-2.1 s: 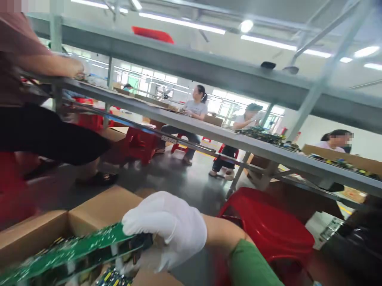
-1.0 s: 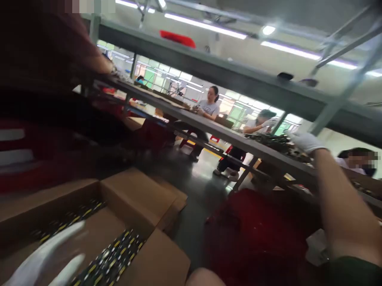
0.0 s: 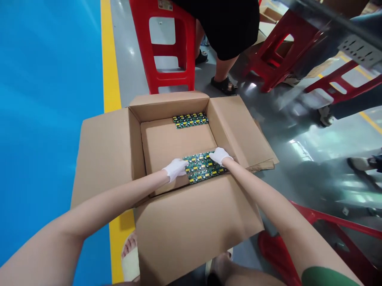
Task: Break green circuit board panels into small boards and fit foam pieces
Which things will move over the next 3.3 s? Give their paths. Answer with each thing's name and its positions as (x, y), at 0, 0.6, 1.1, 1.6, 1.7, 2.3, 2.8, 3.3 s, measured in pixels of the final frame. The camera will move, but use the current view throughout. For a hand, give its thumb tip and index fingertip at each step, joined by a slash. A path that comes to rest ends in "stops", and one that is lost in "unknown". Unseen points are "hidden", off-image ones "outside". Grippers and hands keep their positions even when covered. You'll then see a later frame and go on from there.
green circuit board panel: (199, 158) (193, 153) (200, 161) (200, 152) (202, 146) (215, 139) (215, 156) (231, 159)
green circuit board panel: (202, 166) (202, 166) (201, 165) (201, 156) (203, 150) (208, 155) (205, 174) (221, 174)
left hand: (191, 164)/(186, 164) (179, 157)/(176, 158) unknown
right hand: (210, 155)/(213, 156) (209, 152)/(211, 157) (214, 154)/(215, 159) (215, 149)/(215, 145) (219, 144)/(220, 139) (284, 161)/(326, 137) (302, 183)/(365, 169) (294, 178)/(333, 160)

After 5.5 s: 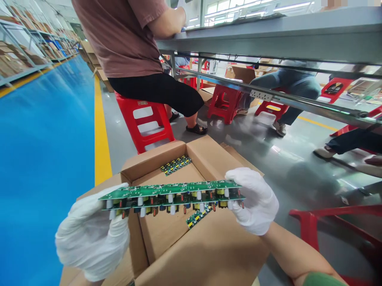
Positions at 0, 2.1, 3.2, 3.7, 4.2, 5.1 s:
green circuit board panel: (199, 215) hidden (202, 214) (203, 215) (199, 209) (191, 203)

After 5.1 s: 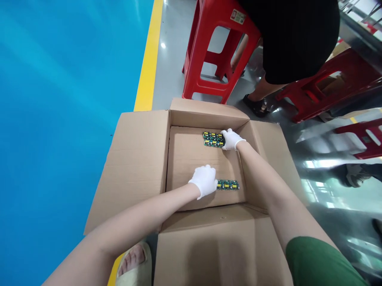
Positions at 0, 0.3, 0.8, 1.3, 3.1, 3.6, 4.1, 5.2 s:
green circuit board panel: (221, 185) (218, 184) (218, 184) (218, 184) (220, 186) (220, 187) (223, 183) outside
green circuit board panel: (216, 143) (217, 161) (219, 168) (216, 169) (220, 184) (221, 185) (225, 182) hidden
green circuit board panel: (214, 136) (214, 153) (214, 155) (214, 154) (221, 181) (221, 182) (225, 179) hidden
left hand: (216, 180)/(211, 176) (205, 157)/(203, 151) (201, 158)/(204, 159) (201, 159)/(201, 163) (209, 182)/(203, 185) stops
right hand: (222, 149)/(221, 135) (221, 164)/(220, 154) (220, 161)/(217, 152) (218, 160)/(218, 152) (233, 178)/(236, 174) (231, 179)/(235, 183) (233, 177)/(235, 177) unknown

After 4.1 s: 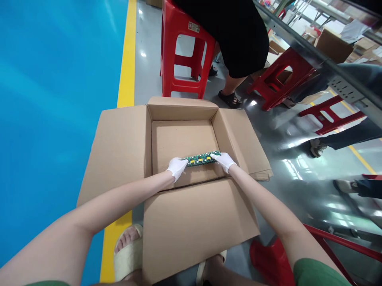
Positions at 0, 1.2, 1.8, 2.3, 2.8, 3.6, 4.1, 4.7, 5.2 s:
green circuit board panel: (202, 162) (270, 193) (259, 195) (260, 190) (262, 190) (239, 181) (235, 180) (240, 178) (249, 181)
green circuit board panel: (202, 160) (272, 181) (260, 183) (261, 177) (263, 178) (240, 170) (237, 168) (241, 167) (251, 170)
green circuit board panel: (202, 157) (269, 163) (258, 165) (260, 160) (261, 162) (240, 155) (237, 153) (242, 153) (250, 157)
left hand: (188, 162)/(186, 165) (199, 166)/(211, 146) (193, 165)/(201, 143) (198, 164)/(208, 143) (200, 168)/(208, 142) (189, 156)/(199, 134) (190, 156)/(191, 137) (192, 159)/(204, 135) (198, 159)/(204, 136)
right hand: (209, 156)/(211, 156) (292, 196)/(352, 180) (292, 206)/(360, 195) (287, 199)/(346, 184) (278, 196)/(334, 182) (269, 197)/(330, 181) (270, 198)/(331, 181) (266, 194)/(323, 177) (267, 192)/(320, 175)

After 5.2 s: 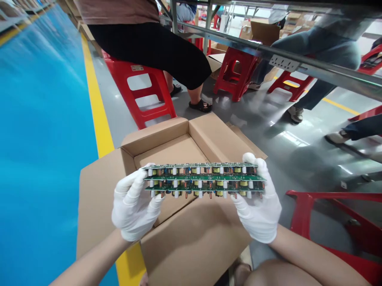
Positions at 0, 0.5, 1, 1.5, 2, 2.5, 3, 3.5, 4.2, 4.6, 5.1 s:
green circuit board panel: (205, 191) (203, 192) (204, 196) (206, 199) (230, 213) (224, 235) (216, 221) (208, 211) stops
green circuit board panel: (205, 180) (203, 181) (202, 184) (206, 186) (229, 199) (218, 223) (207, 221) (200, 211) (201, 209) (200, 208) (199, 206)
green circuit board panel: (201, 168) (199, 169) (198, 171) (203, 173) (217, 177) (201, 209) (198, 221) (192, 213) (193, 211) stops
left hand: (162, 188)/(144, 174) (161, 190)/(144, 174) (159, 198)/(138, 178) (161, 205)/(136, 181) (138, 172)/(160, 158) (170, 170)/(195, 176) (223, 218)/(220, 211) (218, 214)/(220, 198) (214, 215)/(218, 197) (215, 215)/(215, 199) (217, 220)/(216, 199)
right hand: (230, 191)/(260, 161) (231, 192)/(260, 162) (232, 190)/(257, 160) (232, 198)/(248, 165) (253, 213)/(269, 175) (239, 234)/(223, 196) (214, 176)/(195, 160) (217, 229)/(205, 207) (219, 204)/(210, 201) (220, 208)/(211, 205) (222, 212)/(212, 209)

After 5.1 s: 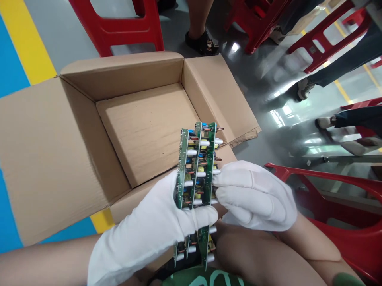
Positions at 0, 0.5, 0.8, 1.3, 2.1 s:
left hand: (226, 218)/(227, 186) (217, 218)/(223, 186) (221, 218)/(224, 185) (221, 214)/(220, 179) (226, 217)/(226, 177)
right hand: (229, 201)/(218, 200) (230, 196)/(228, 205) (231, 202)/(222, 204) (230, 200)/(216, 198) (229, 197)/(220, 198)

